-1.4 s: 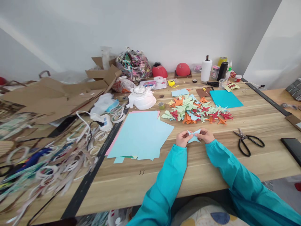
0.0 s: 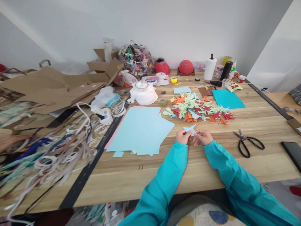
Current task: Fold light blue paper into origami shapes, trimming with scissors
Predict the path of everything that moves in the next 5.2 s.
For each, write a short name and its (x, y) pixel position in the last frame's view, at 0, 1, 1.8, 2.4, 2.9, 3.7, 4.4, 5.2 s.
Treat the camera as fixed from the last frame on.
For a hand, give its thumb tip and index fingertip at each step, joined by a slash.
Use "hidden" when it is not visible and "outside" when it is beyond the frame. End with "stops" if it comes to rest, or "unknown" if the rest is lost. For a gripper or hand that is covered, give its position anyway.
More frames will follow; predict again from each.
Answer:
black scissors: (246, 141) (246, 141) (246, 141) (244, 139) (242, 143) (212, 153) (206, 153) (207, 154)
left hand: (194, 130)/(192, 133) (195, 131)/(193, 132) (191, 127)/(190, 127) (191, 127)/(189, 125) (191, 127)/(190, 125) (195, 131)/(195, 129) (197, 132)/(197, 132) (198, 133)/(198, 132)
right hand: (194, 134)/(193, 135) (192, 134)/(195, 137) (193, 133)/(195, 137) (243, 142)/(243, 135) (241, 147)/(244, 141) (216, 150)/(208, 150) (205, 155)/(202, 151) (206, 154)/(203, 151)

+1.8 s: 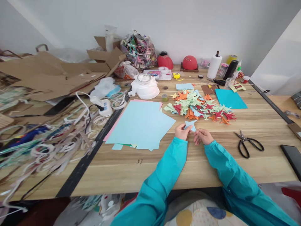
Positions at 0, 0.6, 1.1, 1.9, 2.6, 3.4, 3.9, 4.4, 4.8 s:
small folded light blue paper: (191, 126) (191, 124) (192, 125) (196, 128) (197, 129) stops
black scissors: (246, 141) (245, 140) (242, 144) (212, 151) (206, 152) stops
left hand: (193, 125)/(191, 125) (192, 125)/(191, 123) (193, 125)/(192, 123) (197, 129)/(196, 127) (199, 131)/(199, 130) stops
right hand: (195, 131)/(195, 135) (243, 143)/(244, 136) (240, 148)/(244, 142) (218, 149)/(209, 148) (206, 154)/(202, 149) stops

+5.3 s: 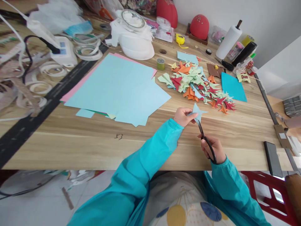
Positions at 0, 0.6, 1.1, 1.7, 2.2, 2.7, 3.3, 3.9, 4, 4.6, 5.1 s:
black scissors: (205, 139) (205, 139) (205, 139) (205, 139) (229, 132) (234, 132) stops
left hand: (200, 115)/(198, 116) (200, 115)/(198, 117) (200, 115)/(198, 117) (200, 116)/(198, 117) (197, 113)/(196, 113) (195, 114)/(196, 109) (201, 119)/(192, 119) (199, 114)/(195, 115) (198, 113)/(194, 114) (199, 114)/(196, 114) (197, 118)/(197, 115)
right hand: (201, 140)/(198, 138) (201, 139)/(198, 139) (201, 139)/(199, 141) (200, 140)/(199, 143) (225, 134)/(229, 130) (216, 129)/(217, 121) (199, 117)/(200, 112) (198, 116)/(201, 106) (198, 116)/(202, 105) (199, 117)/(195, 111) (200, 116)/(197, 113)

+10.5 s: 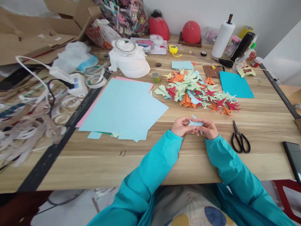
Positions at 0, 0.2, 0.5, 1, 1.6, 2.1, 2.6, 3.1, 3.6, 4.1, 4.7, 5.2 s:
left hand: (197, 127)/(193, 121) (197, 127)/(194, 122) (196, 125)/(195, 121) (192, 121)/(194, 119) (197, 126)/(194, 120) (193, 120)/(192, 115) (197, 125)/(192, 125) (198, 128)/(196, 125) (198, 127)/(197, 125) (199, 128)/(197, 126) (198, 126)/(195, 126) (196, 125)/(194, 124)

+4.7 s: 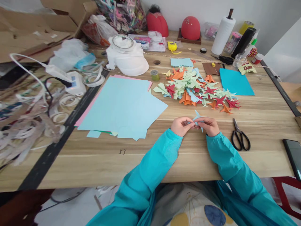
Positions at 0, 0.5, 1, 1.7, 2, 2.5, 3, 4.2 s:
left hand: (197, 124)/(194, 124) (196, 123)/(193, 123) (195, 123)/(192, 122) (195, 123)/(191, 122) (195, 122)/(191, 121) (196, 123)/(190, 119) (194, 119)/(193, 114) (196, 125)/(193, 118)

